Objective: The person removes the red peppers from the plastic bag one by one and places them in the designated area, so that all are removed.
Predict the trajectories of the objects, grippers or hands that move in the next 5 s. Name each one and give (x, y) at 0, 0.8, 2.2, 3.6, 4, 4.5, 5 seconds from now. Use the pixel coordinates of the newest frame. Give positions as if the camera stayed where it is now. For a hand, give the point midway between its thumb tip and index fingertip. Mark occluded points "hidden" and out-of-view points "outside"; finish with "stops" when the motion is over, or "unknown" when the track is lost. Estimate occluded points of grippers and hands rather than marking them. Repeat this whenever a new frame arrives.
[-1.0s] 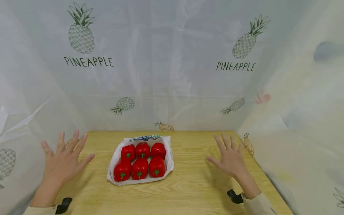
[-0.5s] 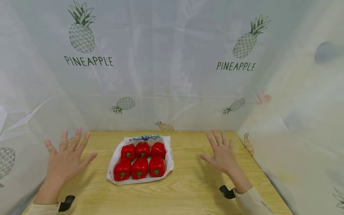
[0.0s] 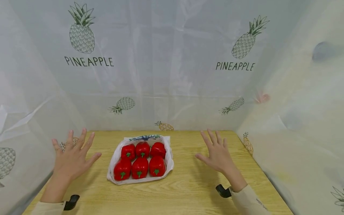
left hand: (95, 145) (105, 145) (113, 149) (116, 154) (116, 155) (116, 157) (114, 157)
right hand: (200, 145) (187, 146) (174, 147) (160, 156) (157, 159) (155, 162) (155, 164)

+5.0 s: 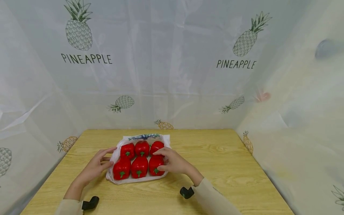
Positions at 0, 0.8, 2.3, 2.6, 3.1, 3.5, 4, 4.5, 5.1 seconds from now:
red bell pepper: (156, 165) (156, 165) (157, 166) (156, 166) (156, 166) (156, 165) (164, 155) (180, 143) (184, 142)
left hand: (113, 157) (114, 161) stops
right hand: (155, 164) (155, 165) (156, 168) (155, 169) (155, 168) (156, 166) (165, 156) (180, 144) (184, 142)

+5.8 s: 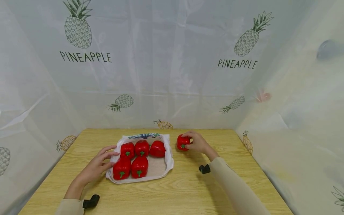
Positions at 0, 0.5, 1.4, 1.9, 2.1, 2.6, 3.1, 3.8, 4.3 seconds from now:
right hand: (184, 143) (185, 144) (184, 143) (175, 140) (170, 141) (155, 151) (145, 160) (140, 166) (139, 168)

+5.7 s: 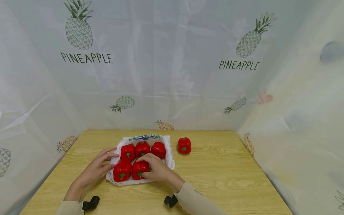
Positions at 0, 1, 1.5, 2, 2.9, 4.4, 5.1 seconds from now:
red bell pepper: (140, 170) (143, 168) (149, 160) (161, 150) (188, 134) (200, 141) (201, 145)
right hand: (138, 171) (141, 168) (148, 161) (161, 151) (188, 135) (201, 141) (202, 145)

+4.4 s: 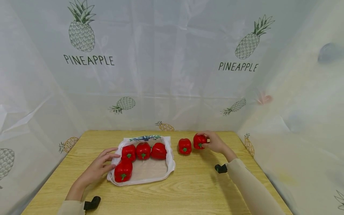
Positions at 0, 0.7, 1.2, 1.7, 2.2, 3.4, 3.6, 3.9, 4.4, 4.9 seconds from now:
right hand: (201, 141) (202, 145) (202, 146) (203, 147) (204, 143) (172, 144) (166, 146) (159, 148) (151, 154) (143, 159)

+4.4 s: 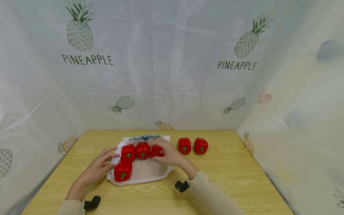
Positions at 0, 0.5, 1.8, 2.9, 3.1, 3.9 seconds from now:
red bell pepper: (123, 171) (123, 171) (123, 171) (123, 171) (123, 171) (130, 170)
right hand: (150, 154) (143, 159) (125, 171) (122, 173) (122, 173) (129, 171)

